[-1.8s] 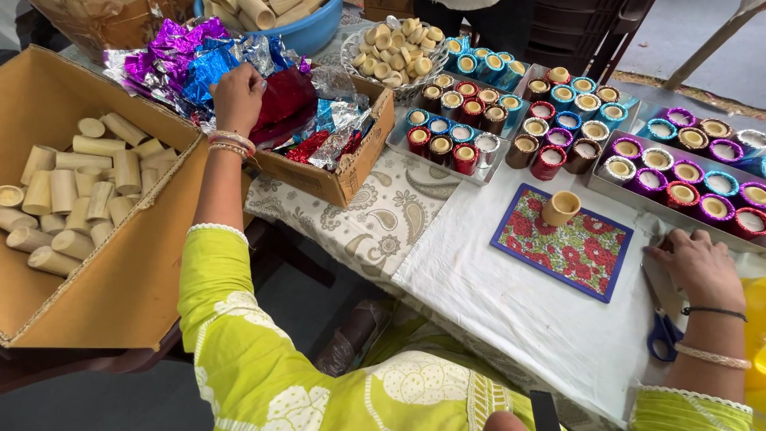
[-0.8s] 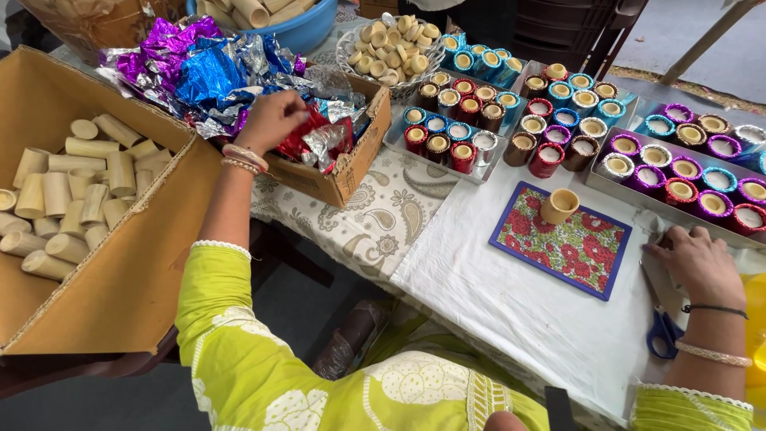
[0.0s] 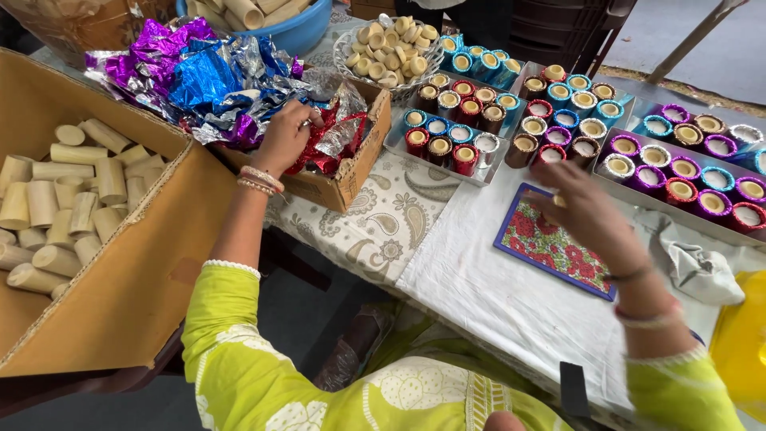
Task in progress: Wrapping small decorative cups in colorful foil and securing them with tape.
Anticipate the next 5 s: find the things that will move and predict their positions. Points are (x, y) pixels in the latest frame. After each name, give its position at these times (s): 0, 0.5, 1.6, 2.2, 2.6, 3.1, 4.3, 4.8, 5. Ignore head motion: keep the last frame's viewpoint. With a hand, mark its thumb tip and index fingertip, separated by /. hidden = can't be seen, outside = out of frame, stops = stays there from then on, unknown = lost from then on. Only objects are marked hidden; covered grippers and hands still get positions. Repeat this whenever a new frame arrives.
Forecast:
large red and silver foil sheet: (316, 139) (320, 125) (323, 126) (351, 116) (502, 177) (545, 204) (545, 226) (545, 226) (542, 217)
narrow red and silver foil scrap: (341, 128) (347, 120) (455, 143) (465, 154) (540, 184) (685, 180) (590, 177) (610, 172) (599, 135)
left hand: (306, 128)/(319, 125) (296, 134)/(304, 126) (300, 135)/(303, 108) (332, 123)/(308, 84) (476, 219)/(491, 212) (562, 266)/(531, 255) (557, 183)/(544, 186) (548, 174)/(538, 171) (532, 149)/(526, 141)
right hand: (523, 199)/(527, 178) (359, 138)/(371, 138) (470, 130)/(468, 117) (454, 148)/(459, 141) (585, 141)/(573, 137) (720, 165)/(681, 150) (588, 213)/(602, 155) (672, 167)/(670, 153) (599, 211)/(619, 150)

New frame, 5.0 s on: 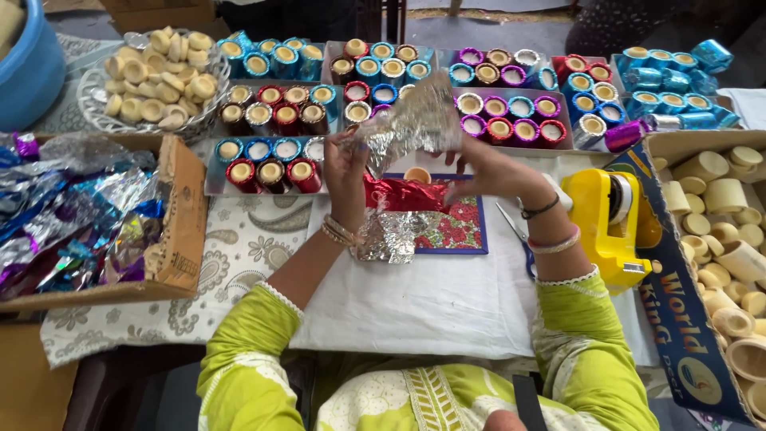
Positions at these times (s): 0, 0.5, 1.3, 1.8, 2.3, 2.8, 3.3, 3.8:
large red and silver foil sheet: (401, 213) (416, 221) (435, 198) (483, 220) (487, 228) (485, 227) (461, 201) (441, 170)
narrow red and silver foil scrap: (413, 122) (396, 178) (124, 240) (134, 241) (143, 242) (142, 257) stops
left hand: (364, 146)/(355, 139) (337, 158)/(351, 158) (100, 245)/(82, 266) (130, 248)/(133, 251) (124, 258)/(129, 253) (113, 245)/(108, 244) (448, 199)/(426, 130) (397, 140)/(397, 137)
right hand: (444, 186)/(437, 122) (440, 161)/(438, 156) (458, 149)/(452, 139) (476, 175)/(464, 164) (474, 183)/(468, 175) (473, 182)/(466, 175) (459, 148)/(463, 142) (472, 144)/(476, 121)

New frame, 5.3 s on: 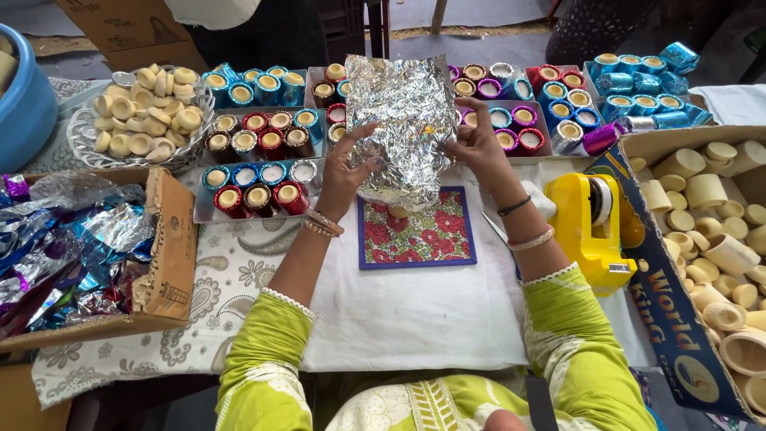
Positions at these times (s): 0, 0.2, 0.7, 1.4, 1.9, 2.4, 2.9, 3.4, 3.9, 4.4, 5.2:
large red and silver foil sheet: (401, 129) (401, 123) (395, 106) (392, 120) (404, 166) (405, 161) (407, 165) (412, 176) (426, 205) (444, 181) (448, 161)
left hand: (379, 162)/(375, 124) (374, 162)/(364, 120) (365, 148)/(360, 128) (361, 146)/(354, 139) (351, 140)/(344, 138) (367, 146)/(349, 116) (368, 147)/(354, 119) (382, 154)/(369, 125) (404, 177)/(394, 135) (413, 189)/(411, 148) (389, 178)/(391, 142)
right hand: (441, 144)/(453, 108) (448, 138)/(461, 102) (442, 149)/(439, 128) (450, 137)/(447, 125) (451, 131)/(452, 129) (451, 134)/(452, 118) (447, 139)/(441, 126) (445, 139)/(441, 130) (417, 157)/(427, 153) (442, 134)/(448, 130) (459, 121)/(463, 122)

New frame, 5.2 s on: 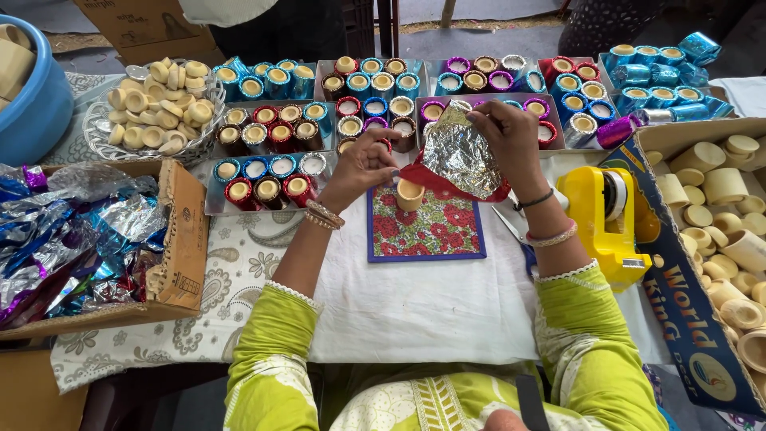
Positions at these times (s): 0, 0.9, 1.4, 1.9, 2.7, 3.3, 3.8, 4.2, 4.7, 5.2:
large red and silver foil sheet: (457, 156) (413, 177) (415, 166) (417, 158) (421, 176) (413, 184) (412, 195) (409, 208) (406, 221) (402, 220)
blue-handled scissors: (523, 242) (523, 242) (523, 242) (523, 242) (523, 242) (523, 242) (523, 242) (528, 245) (513, 246) (446, 254)
left hand: (397, 172)/(399, 135) (373, 138)/(373, 143) (367, 135)/(361, 140) (371, 138)/(362, 139) (385, 137)/(377, 120) (403, 153)/(396, 150) (409, 162)/(403, 159) (417, 178)/(414, 172) (421, 197)/(421, 189) (412, 194)/(412, 186)
right hand: (469, 115)/(473, 115) (453, 149)/(454, 142) (464, 137)/(471, 129) (474, 111)/(474, 112) (436, 160)/(444, 122) (442, 141)/(444, 138) (478, 126)/(480, 126) (548, 265)/(545, 249) (538, 263)/(532, 229) (440, 293)/(434, 252)

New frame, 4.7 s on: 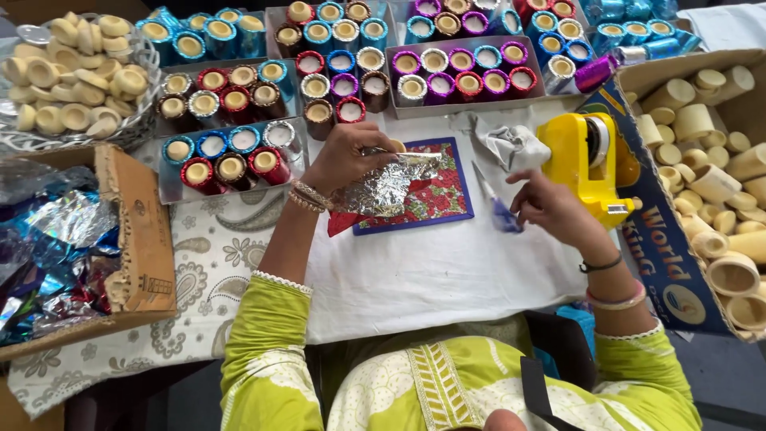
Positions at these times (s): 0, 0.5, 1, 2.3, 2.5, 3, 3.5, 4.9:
large red and silver foil sheet: (383, 188) (378, 187) (376, 188) (377, 197) (378, 201) (377, 209) (379, 211) (393, 215)
blue-handled scissors: (498, 206) (430, 224) (480, 221) (520, 238) (512, 224) (494, 219) (490, 221) (479, 214)
left hand: (396, 160)/(396, 151) (387, 158)/(385, 149) (385, 160)/(386, 150) (396, 177)/(399, 166) (397, 183)/(401, 172) (403, 193)/(410, 181) (407, 196)/(415, 185) (423, 201)/(424, 190)
right hand: (519, 216)/(511, 182) (425, 260)/(415, 218) (497, 246)/(497, 236) (537, 264)/(495, 253) (531, 248)/(487, 245) (506, 245)/(476, 237) (500, 252)/(477, 236) (489, 245)/(471, 233)

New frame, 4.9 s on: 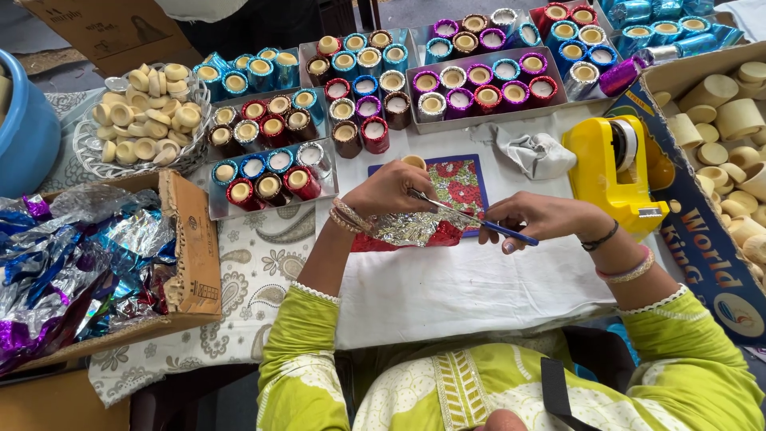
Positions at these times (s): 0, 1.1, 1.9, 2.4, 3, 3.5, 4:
large red and silver foil sheet: (407, 227) (418, 233) (421, 236) (424, 234) (431, 224) (432, 215) (436, 215)
blue-handled scissors: (481, 221) (477, 218) (477, 220) (478, 216) (473, 213) (473, 207) (471, 203)
left hand: (435, 213)/(436, 203) (441, 221)/(439, 207) (435, 215)/(452, 176) (434, 220)/(453, 173) (429, 208)/(443, 159) (416, 193)/(416, 125) (426, 198)/(427, 128)
right hand: (499, 254)/(484, 243) (491, 243)/(480, 215) (490, 243)/(468, 217) (491, 239)/(484, 219) (493, 237)/(481, 218) (495, 232)/(490, 210) (496, 233)/(475, 209)

